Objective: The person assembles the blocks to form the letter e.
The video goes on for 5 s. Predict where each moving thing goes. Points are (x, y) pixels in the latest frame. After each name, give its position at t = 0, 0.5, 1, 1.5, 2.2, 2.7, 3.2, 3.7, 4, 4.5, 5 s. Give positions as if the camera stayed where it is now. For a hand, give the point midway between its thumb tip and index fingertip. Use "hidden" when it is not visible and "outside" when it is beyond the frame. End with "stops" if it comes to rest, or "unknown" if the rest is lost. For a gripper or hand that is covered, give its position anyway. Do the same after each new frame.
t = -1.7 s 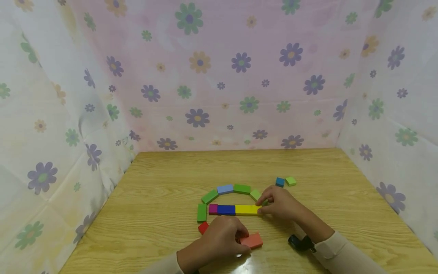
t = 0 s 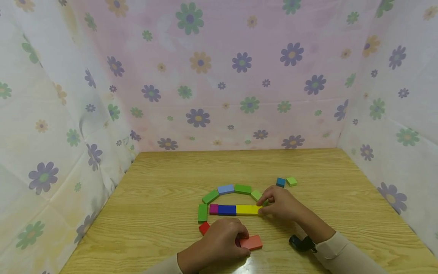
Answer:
small light green square block: (292, 181) (292, 181) (292, 181) (292, 181) (292, 181) (292, 181) (294, 183) (294, 184) (287, 190) (271, 216) (266, 232)
right hand: (262, 211) (262, 211) (262, 211) (270, 196) (293, 178) (294, 183) (298, 185) (299, 185) (293, 191) (277, 216) (272, 232)

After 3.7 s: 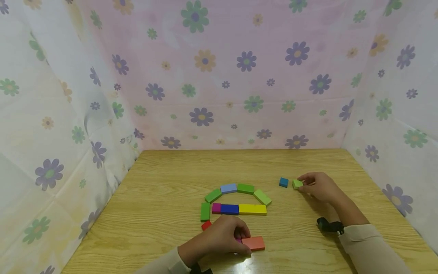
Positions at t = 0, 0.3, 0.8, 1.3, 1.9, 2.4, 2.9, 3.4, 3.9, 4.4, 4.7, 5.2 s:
small light green square block: (298, 184) (291, 191) (275, 217) (269, 232) stops
small teal blue square block: (283, 182) (283, 182) (283, 182) (283, 182) (283, 182) (283, 182) (283, 182) (283, 182) (283, 184) (279, 187) (275, 205) (273, 223)
right hand: (303, 185) (296, 191) (280, 216) (275, 232) (275, 237) (274, 222) (284, 185) (289, 183) (290, 185) (286, 188) (282, 205) (282, 225)

